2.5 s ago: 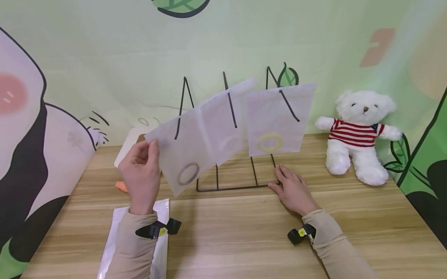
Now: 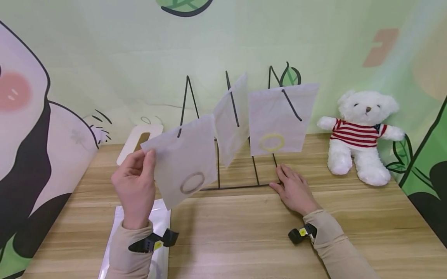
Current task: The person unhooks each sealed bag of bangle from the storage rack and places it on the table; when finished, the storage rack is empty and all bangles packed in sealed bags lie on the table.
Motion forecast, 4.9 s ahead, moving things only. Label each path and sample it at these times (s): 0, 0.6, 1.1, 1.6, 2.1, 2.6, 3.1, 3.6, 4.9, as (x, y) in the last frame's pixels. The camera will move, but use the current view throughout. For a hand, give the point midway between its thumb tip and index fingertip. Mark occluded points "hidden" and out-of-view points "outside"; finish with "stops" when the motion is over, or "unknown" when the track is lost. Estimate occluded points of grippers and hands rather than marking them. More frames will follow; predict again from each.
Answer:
sealed bag with dark bangle: (182, 160) (179, 164) (178, 166) (181, 170) (176, 177) (174, 184) (179, 183) (189, 188) (197, 233)
left hand: (157, 149) (155, 151) (153, 153) (153, 155) (152, 157) (153, 163) (154, 162) (160, 163) (175, 192)

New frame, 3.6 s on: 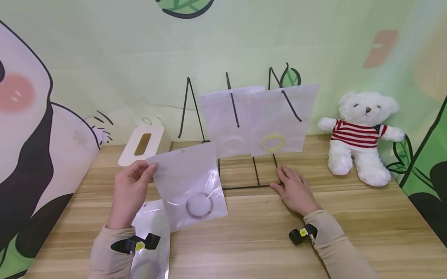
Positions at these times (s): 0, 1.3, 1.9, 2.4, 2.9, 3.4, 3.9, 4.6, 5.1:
sealed bag with dark bangle: (190, 185) (198, 230) (198, 235) (198, 238) (210, 239) stops
left hand: (161, 164) (175, 192) (174, 200) (175, 203) (173, 193) (181, 175) (193, 146) (216, 130) (224, 126)

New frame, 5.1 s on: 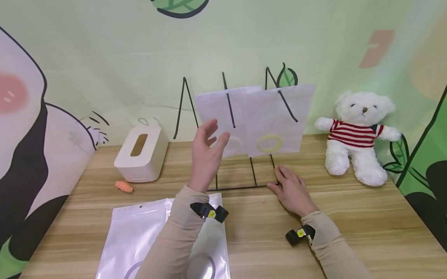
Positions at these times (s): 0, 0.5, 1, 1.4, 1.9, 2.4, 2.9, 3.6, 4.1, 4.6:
sealed bag with white bangle: (226, 123) (226, 123) (226, 123) (226, 123) (226, 123) (227, 123) (226, 125) (227, 126) (228, 126) (229, 133)
left hand: (220, 127) (206, 121) (206, 120) (206, 120) (204, 120) (206, 123) (208, 122) (208, 125) (215, 123) (213, 127)

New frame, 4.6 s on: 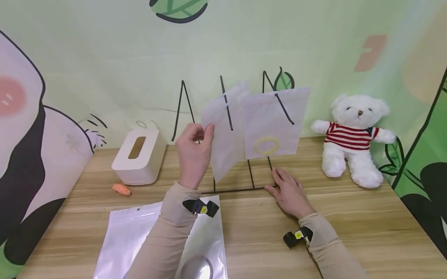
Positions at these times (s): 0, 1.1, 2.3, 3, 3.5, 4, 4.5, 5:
sealed bag with white bangle: (227, 135) (226, 149) (229, 158) (231, 158) (231, 159) (233, 161) (241, 172) (239, 186)
left hand: (211, 129) (211, 135) (214, 140) (216, 142) (215, 143) (215, 146) (218, 155) (217, 160)

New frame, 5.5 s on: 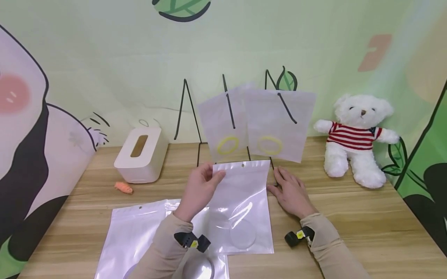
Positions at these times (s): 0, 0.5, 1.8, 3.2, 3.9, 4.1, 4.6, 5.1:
sealed bag with white bangle: (241, 208) (244, 224) (252, 238) stops
left hand: (221, 173) (221, 181) (223, 191) (206, 141) (208, 126) (209, 122) (213, 121) (201, 117)

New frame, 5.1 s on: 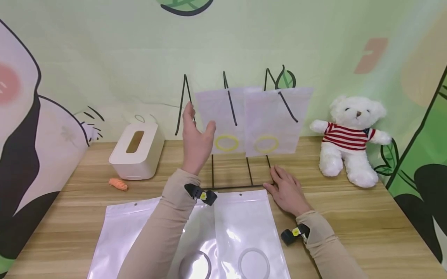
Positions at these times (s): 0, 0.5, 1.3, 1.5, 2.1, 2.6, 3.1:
left hand: (200, 113) (203, 114) (204, 170) (202, 170) stops

